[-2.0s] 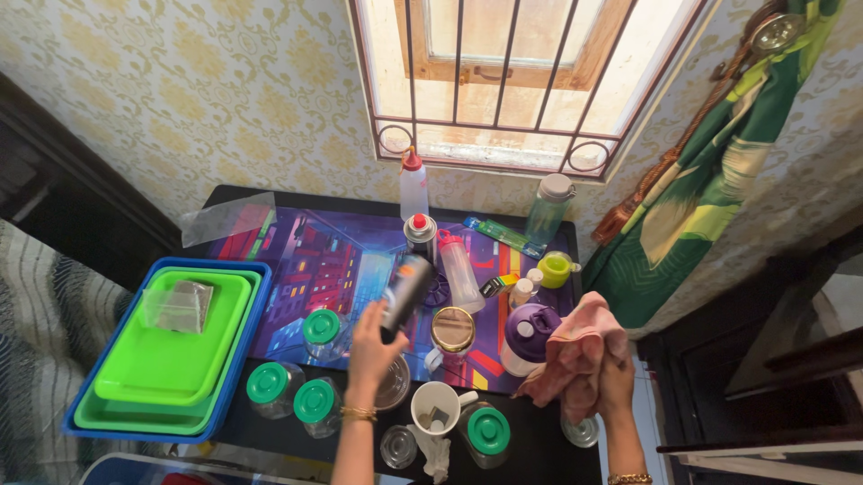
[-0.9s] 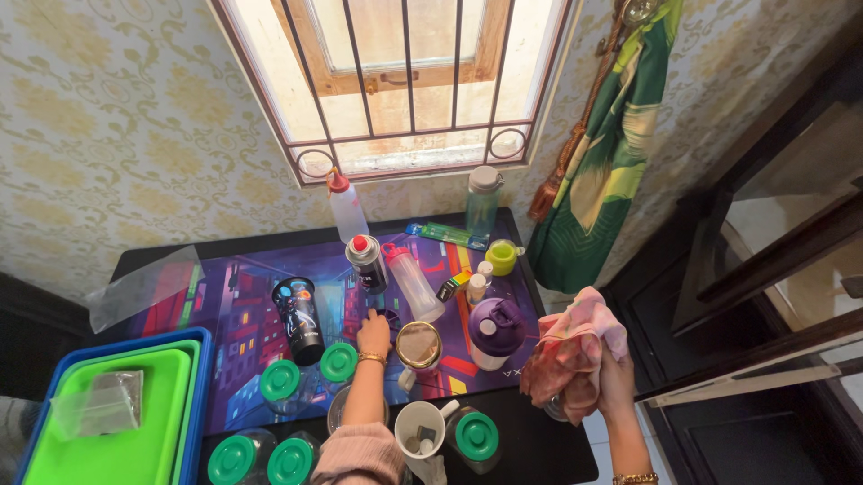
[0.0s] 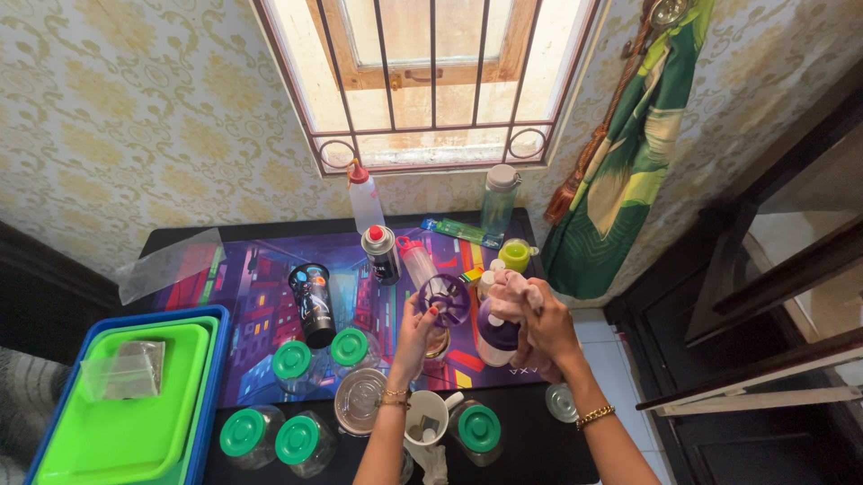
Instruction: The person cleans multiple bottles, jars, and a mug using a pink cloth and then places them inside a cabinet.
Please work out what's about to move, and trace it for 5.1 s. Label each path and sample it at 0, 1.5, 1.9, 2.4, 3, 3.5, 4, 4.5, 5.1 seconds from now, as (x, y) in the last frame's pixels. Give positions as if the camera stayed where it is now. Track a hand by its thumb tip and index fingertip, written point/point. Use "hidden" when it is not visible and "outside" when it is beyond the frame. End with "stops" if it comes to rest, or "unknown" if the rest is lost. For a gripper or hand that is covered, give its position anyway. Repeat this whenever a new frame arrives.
pink cloth: (523, 317) (551, 329) (551, 331) (556, 329) (566, 338) (573, 347) (591, 359) (581, 357) (561, 350)
purple shaker strainer insert: (444, 300) (481, 310) (495, 312) (496, 310) (507, 316) (504, 309) (513, 299) (446, 264) hidden
left hand: (431, 310)/(428, 294) (472, 314)/(475, 308) (488, 312)/(489, 310) (487, 305)/(474, 279) (514, 347)/(518, 290) (506, 340)/(503, 271) (501, 301)/(486, 298) (451, 267)/(447, 262) (506, 293)/(502, 284)
right hand: (521, 294)/(525, 281) (573, 305)/(553, 299) (573, 306)/(554, 300) (581, 300)/(559, 295) (589, 304)/(564, 298) (596, 312)/(570, 304) (612, 319)/(587, 311) (579, 314)/(562, 308) (565, 312)/(546, 306)

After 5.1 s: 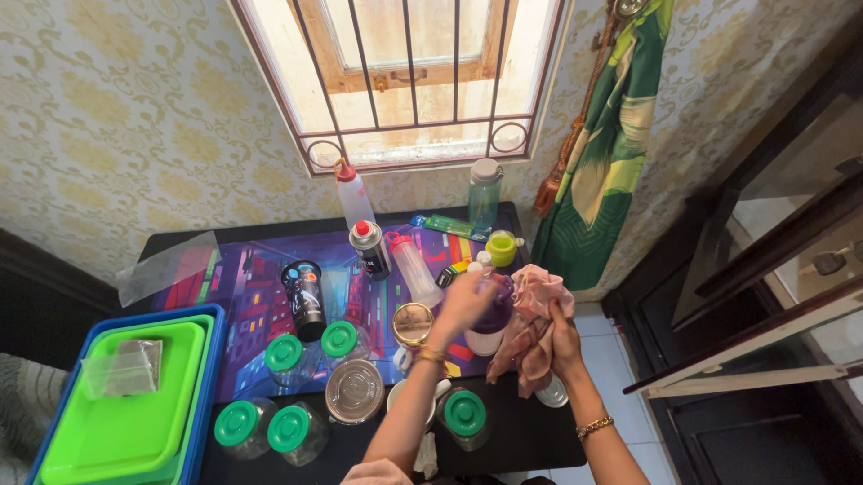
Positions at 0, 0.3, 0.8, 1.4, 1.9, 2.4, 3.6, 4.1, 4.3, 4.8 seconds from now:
pink cloth: (534, 323) (528, 325) (539, 304) (503, 363) (458, 369) stops
shaker bottle with purple lid: (487, 321) (487, 321) (496, 316) (488, 322) (477, 326) (639, 452) outside outside outside outside
left hand: (495, 282)/(492, 274) (510, 292)/(501, 284) (499, 343)/(493, 283) (502, 340)/(486, 285) (488, 342)/(445, 263) (634, 474)/(627, 349) outside outside outside outside
right hand: (554, 300)/(535, 295) (552, 298)/(528, 298) (553, 286)/(540, 275) (513, 313)/(500, 305) (511, 358)/(518, 317) (591, 484)/(639, 423) outside outside outside outside

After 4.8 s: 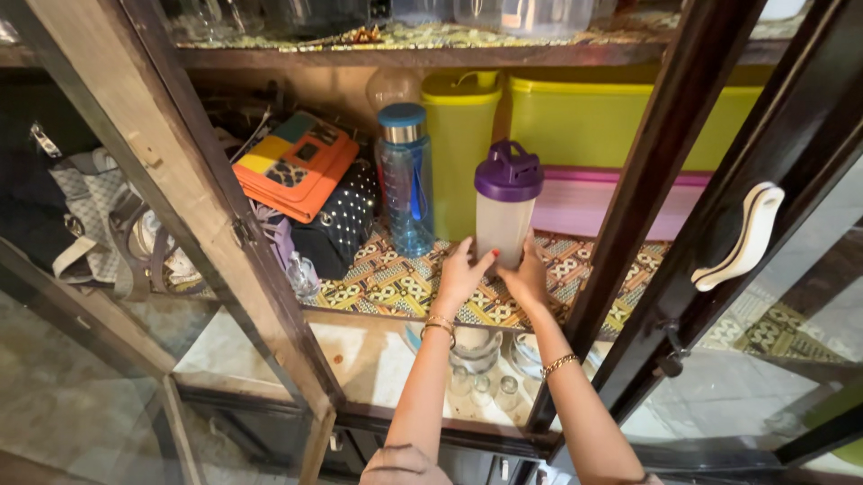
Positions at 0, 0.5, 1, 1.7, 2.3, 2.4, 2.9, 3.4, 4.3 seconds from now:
left hand: (495, 253)/(470, 234) (498, 252)/(474, 236) (454, 352)/(428, 315) outside outside outside unknown
right hand: (495, 265)/(530, 221) (499, 256)/(531, 221) (497, 276)/(545, 239) outside/(383, 444) outside outside outside outside outside

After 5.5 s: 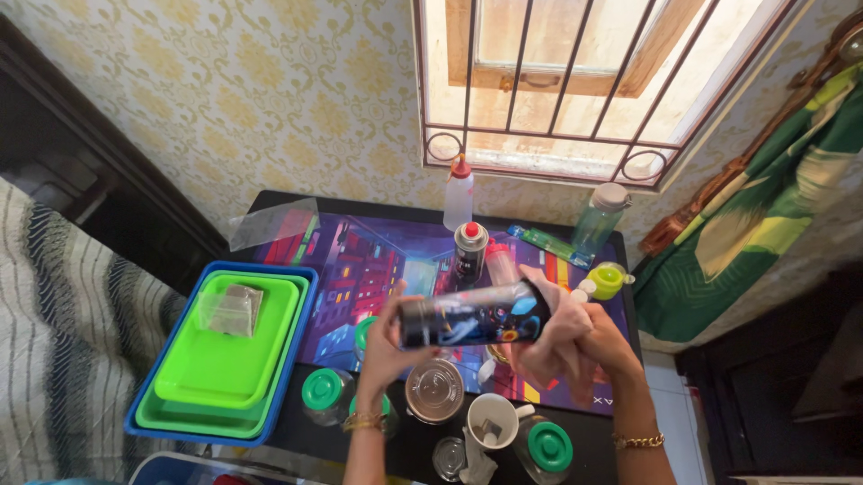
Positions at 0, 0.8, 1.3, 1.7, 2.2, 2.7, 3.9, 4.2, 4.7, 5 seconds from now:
black printed tumbler: (472, 318) (449, 284) (505, 306) (457, 254) (487, 331) (506, 315) (525, 306) (684, 419) outside outside
pink cloth: (560, 339) (503, 371) (507, 352) (510, 338) (490, 278) (482, 247) (535, 372) stops
left hand: (436, 352)/(403, 285) (444, 282)/(434, 259) (496, 291)/(497, 280) (453, 242)/(443, 227) (502, 317)/(473, 287) (530, 324)/(480, 268) (538, 324)/(506, 294) (674, 447)/(653, 359) outside outside
right hand: (559, 325)/(549, 322) (524, 324)/(521, 311) (508, 314)/(503, 304) (528, 323)/(517, 310) (484, 335)/(479, 306) (537, 285)/(535, 259) (592, 409)/(606, 389) (633, 457)/(703, 422) outside outside

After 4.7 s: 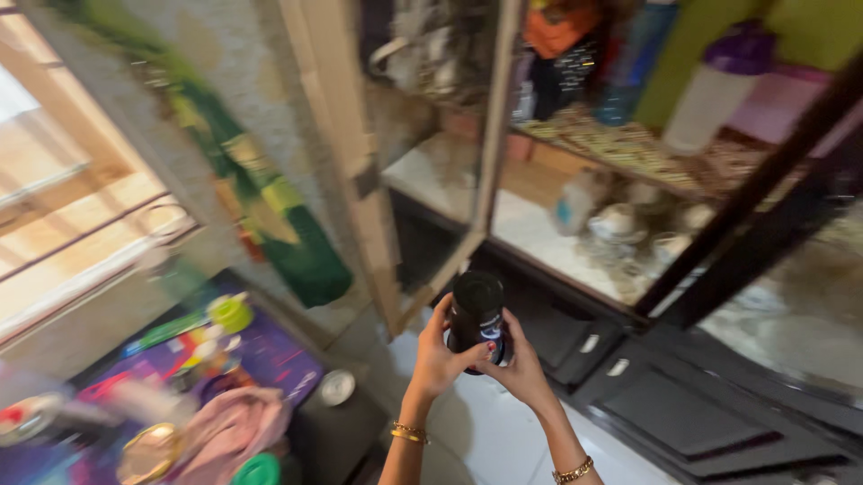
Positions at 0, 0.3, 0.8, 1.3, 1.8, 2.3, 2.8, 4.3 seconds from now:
black printed tumbler: (477, 321) (586, 299) (668, 226) (672, 99) (615, 82) (610, 76) (610, 76) hidden
left hand: (487, 345)/(459, 290) (593, 328)/(563, 271) (658, 270)/(632, 218) (665, 140)/(641, 100) (605, 137)/(578, 96) (582, 147)/(564, 116) (524, 231)/(506, 210) outside
right hand: (474, 362)/(498, 305) (567, 345)/(595, 296) (638, 278)/(676, 239) (651, 164)/(682, 131) (613, 151)/(627, 118) (618, 148)/(620, 138) (594, 230)/(599, 212) (331, 389)/(323, 375)

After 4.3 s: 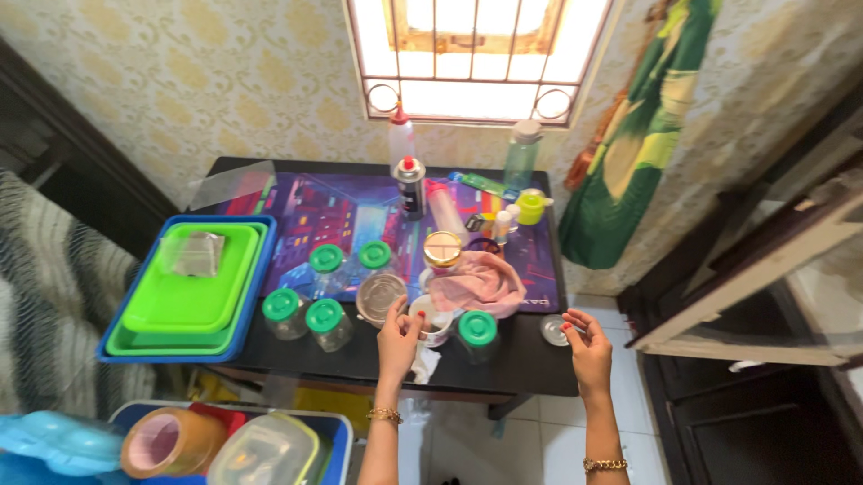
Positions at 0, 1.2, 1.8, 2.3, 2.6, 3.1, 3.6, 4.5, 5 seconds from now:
pink cloth: (479, 284) (496, 263) (475, 239) (471, 263) (480, 259) (480, 259) (480, 259) (480, 259) (479, 249)
floral mug with gold lid: (442, 257) (451, 261) (446, 276) (452, 261) (450, 257) (450, 254) (458, 220) (458, 237) (431, 236)
left hand: (420, 317)/(407, 298) (439, 274)/(432, 281) (437, 273)/(435, 275) (441, 272)/(437, 277) (442, 271)/(438, 278) (449, 267)/(446, 263) (461, 231)/(451, 221) (420, 221)/(430, 230) (402, 247)/(410, 253)
right hand: (567, 326)/(570, 311) (519, 257)/(507, 251) (429, 245)/(432, 237) (473, 228)/(466, 226) (436, 260)/(449, 225) (441, 256)/(445, 223) (461, 213)/(473, 194) (489, 227)/(489, 211) (507, 243)/(498, 240)

